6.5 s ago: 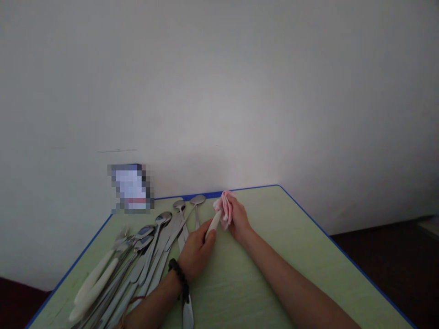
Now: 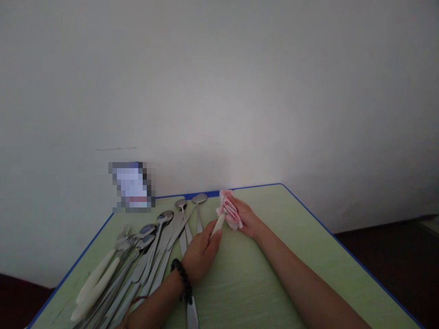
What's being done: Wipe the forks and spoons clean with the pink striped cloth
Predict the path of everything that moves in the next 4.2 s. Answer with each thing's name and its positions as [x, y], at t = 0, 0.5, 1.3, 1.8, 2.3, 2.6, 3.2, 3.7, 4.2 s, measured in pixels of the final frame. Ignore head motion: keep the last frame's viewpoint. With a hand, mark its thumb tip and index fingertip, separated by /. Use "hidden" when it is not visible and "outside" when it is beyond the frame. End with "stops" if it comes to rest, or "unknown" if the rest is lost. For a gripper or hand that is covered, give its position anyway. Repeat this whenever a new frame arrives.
left hand: [222, 230]/[226, 222] [222, 230]/[226, 221] [221, 232]/[225, 225] [223, 233]/[226, 228] [222, 231]/[221, 219] [216, 225]/[214, 208] [216, 226]/[218, 210] [223, 232]/[231, 227] [219, 226]/[227, 221]
right hand: [228, 194]/[224, 205] [234, 189]/[228, 199] [230, 190]/[223, 194] [228, 192]/[221, 193] [231, 190]/[222, 191] [236, 188]/[221, 190] [232, 190]/[219, 193] [230, 191]/[220, 192] [230, 193]/[221, 195]

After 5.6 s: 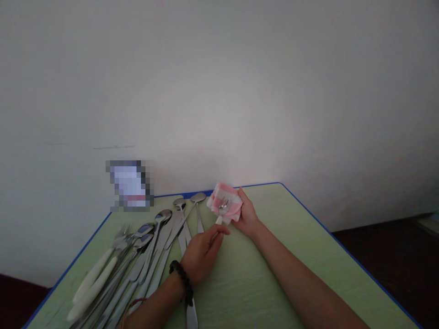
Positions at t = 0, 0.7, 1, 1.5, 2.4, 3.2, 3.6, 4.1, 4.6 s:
right hand: [237, 187]/[221, 190] [231, 189]/[214, 194] [232, 189]/[216, 192] [237, 187]/[222, 188] [231, 189]/[217, 195] [230, 188]/[218, 191] [220, 203]/[216, 197] [221, 199]/[218, 199] [221, 199]/[219, 200]

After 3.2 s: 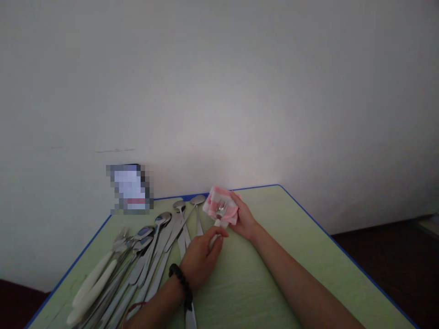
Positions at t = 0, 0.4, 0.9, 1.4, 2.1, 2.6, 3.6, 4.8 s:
left hand: [220, 235]/[225, 237] [221, 237]/[226, 239] [221, 239]/[227, 240] [222, 240]/[227, 240] [222, 240]/[228, 241] [222, 240]/[228, 242] [223, 240]/[228, 242] [227, 245]/[233, 239]
right hand: [229, 191]/[217, 193] [219, 205]/[215, 200] [220, 202]/[217, 202] [220, 202]/[218, 203] [220, 200]/[217, 203] [219, 199]/[217, 203] [219, 201]/[217, 204] [222, 197]/[220, 195]

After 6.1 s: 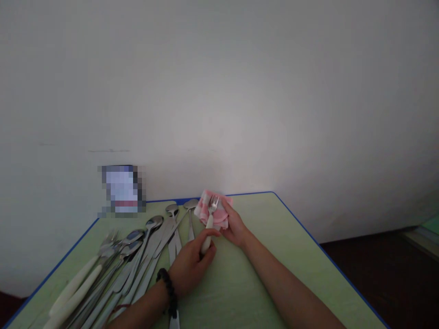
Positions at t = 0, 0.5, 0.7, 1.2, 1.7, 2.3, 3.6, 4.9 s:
left hand: [213, 246]/[218, 234] [216, 260]/[223, 238] [217, 253]/[225, 237] [216, 247]/[222, 240] [219, 260]/[225, 246] [220, 257]/[227, 238] [214, 240]/[219, 241] [212, 234]/[214, 249]
right hand: [220, 198]/[206, 201] [217, 200]/[205, 204] [217, 200]/[206, 205] [218, 199]/[204, 206] [215, 206]/[207, 206] [219, 198]/[208, 202] [212, 207]/[207, 209] [213, 211]/[208, 215]

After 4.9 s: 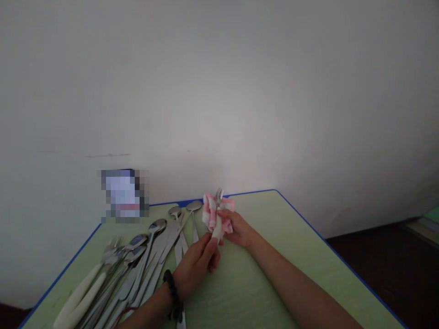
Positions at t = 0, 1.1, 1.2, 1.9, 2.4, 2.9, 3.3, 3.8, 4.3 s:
left hand: [218, 236]/[219, 250] [222, 244]/[214, 248] [221, 244]/[215, 247] [222, 246]/[211, 249] [219, 239]/[215, 248] [224, 244]/[222, 248] [213, 233]/[215, 250] [221, 238]/[218, 243] [214, 232]/[219, 251]

